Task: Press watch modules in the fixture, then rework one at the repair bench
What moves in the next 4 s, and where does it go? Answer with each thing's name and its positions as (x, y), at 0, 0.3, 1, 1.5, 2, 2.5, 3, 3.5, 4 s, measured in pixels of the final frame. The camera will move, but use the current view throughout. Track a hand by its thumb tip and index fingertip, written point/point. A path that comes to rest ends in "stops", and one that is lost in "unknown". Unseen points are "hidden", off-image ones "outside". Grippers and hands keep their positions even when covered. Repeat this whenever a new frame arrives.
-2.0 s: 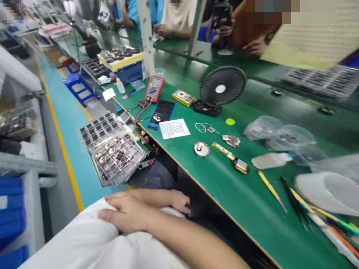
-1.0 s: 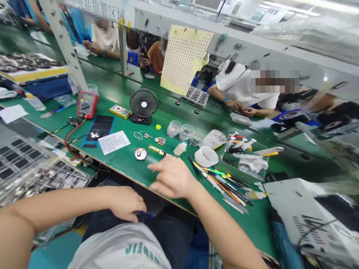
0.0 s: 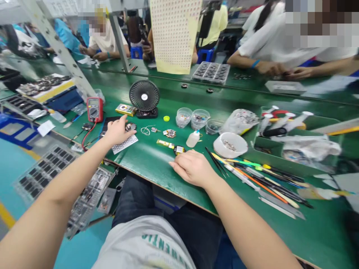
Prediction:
rose-gold watch module: hidden hidden (71, 196) (122, 187) (161, 169) (155, 171) (152, 175) (152, 179) (152, 181)
black binder clip: hidden hidden (75, 188) (130, 173) (167, 161) (162, 165) (162, 169) (166, 171) (164, 174)
left hand: (134, 129)/(128, 114) (87, 141)/(80, 132) (74, 182)/(73, 184) (131, 163)/(131, 158) (156, 149)/(158, 151) (161, 173)/(156, 176) (158, 176)/(151, 182) (152, 181)/(155, 178) (153, 183)/(154, 185)
right hand: (171, 162)/(176, 167) (166, 164)/(168, 165) (162, 167)/(163, 168) (152, 183)/(151, 155) (168, 159)/(167, 148) (163, 165)/(167, 153) (166, 162)/(161, 160) (171, 187)/(165, 163) (167, 182)/(164, 168)

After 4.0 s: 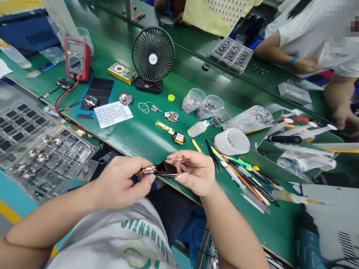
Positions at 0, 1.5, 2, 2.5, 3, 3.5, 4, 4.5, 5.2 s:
black binder clip: (169, 168) (167, 151) stops
left hand: (150, 174)/(151, 176) (153, 175)/(161, 166) (153, 177)/(161, 167) (151, 177)/(160, 168) (158, 177)/(161, 169) (159, 175)/(163, 167) (159, 175)/(162, 168) (156, 175)/(162, 169) (155, 174)/(162, 169)
right hand: (171, 179)/(167, 159) (163, 173)/(159, 167) (162, 173)/(159, 169) (161, 173)/(161, 168) (161, 175)/(162, 171) stops

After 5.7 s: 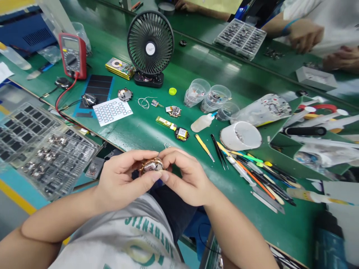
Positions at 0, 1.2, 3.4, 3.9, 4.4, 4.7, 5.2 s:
rose-gold watch module: (151, 166) (150, 166) (154, 159) (153, 160) (154, 157) stops
yellow-handled craft knife: (205, 148) (205, 148) (205, 148) (202, 144) (194, 149) (187, 156) (185, 158)
left hand: (156, 175)/(158, 156) (154, 170)/(159, 165) (156, 165)/(157, 159) (155, 166)/(159, 159) (156, 162)/(159, 156) stops

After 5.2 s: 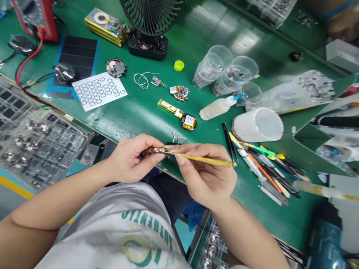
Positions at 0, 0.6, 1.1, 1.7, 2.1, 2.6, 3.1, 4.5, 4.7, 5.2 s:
rose-gold watch module: (156, 150) (156, 151) (155, 151) (155, 152) (156, 151) (157, 150) (156, 151) hidden (178, 164) (178, 161)
yellow-handled craft knife: (201, 158) (198, 157) (198, 156) (198, 159) (196, 155) (196, 151) (236, 136) (234, 157) (231, 160) (245, 153)
left hand: (160, 156)/(162, 150) (160, 154)/(161, 149) (161, 156)/(162, 150) (161, 155)/(163, 150) (160, 154)/(162, 150) (161, 153)/(162, 150) (162, 154)/(161, 150) (188, 163)/(185, 165) (187, 159)/(180, 171) (180, 148)/(174, 154)
right hand: (176, 158)/(189, 156) (173, 157)/(184, 154) (176, 156)/(188, 154) (175, 158)/(186, 156) (175, 155)/(186, 153) (176, 152)/(188, 150) (210, 136)/(212, 133) (209, 155)/(207, 153) (204, 156)/(204, 156) (227, 139)/(222, 147)

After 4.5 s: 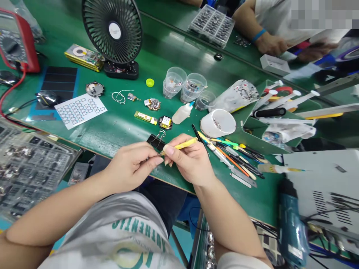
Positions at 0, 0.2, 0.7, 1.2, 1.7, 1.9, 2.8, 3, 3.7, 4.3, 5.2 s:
yellow-handled craft knife: (179, 146) (177, 148) (187, 142) (204, 135) (187, 128) (188, 138) stops
left hand: (159, 159)/(158, 162) (156, 156)/(154, 167) (150, 148)/(148, 154) (150, 153)/(142, 151) (154, 169)/(146, 151) (155, 171)/(143, 160) (154, 169)/(142, 161) (150, 168)/(142, 146) (152, 161)/(148, 155) (150, 162)/(147, 159) (149, 161)/(144, 157)
right hand: (165, 148)/(170, 148) (161, 149)/(167, 151) (176, 135)/(181, 142) (185, 130)/(190, 130) (176, 134)/(176, 134) (151, 166)/(146, 158) (150, 169)/(143, 158) (150, 165)/(143, 144) (149, 167)/(143, 143) (148, 168)/(142, 145) (149, 170)/(145, 154)

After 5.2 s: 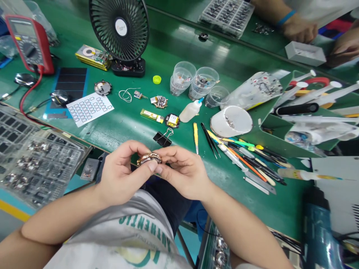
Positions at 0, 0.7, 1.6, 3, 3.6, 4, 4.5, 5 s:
rose-gold watch module: (150, 160) (150, 162) (149, 164) stops
left hand: (154, 161)/(148, 157) (152, 158)/(149, 163) (150, 160)/(147, 165) (147, 169)/(152, 165) (146, 166)/(151, 163) (147, 168)/(152, 162) (148, 168)/(152, 161) (147, 169)/(152, 164)
right hand: (153, 170)/(150, 153) (154, 169)/(146, 155) (154, 168)/(147, 158) stops

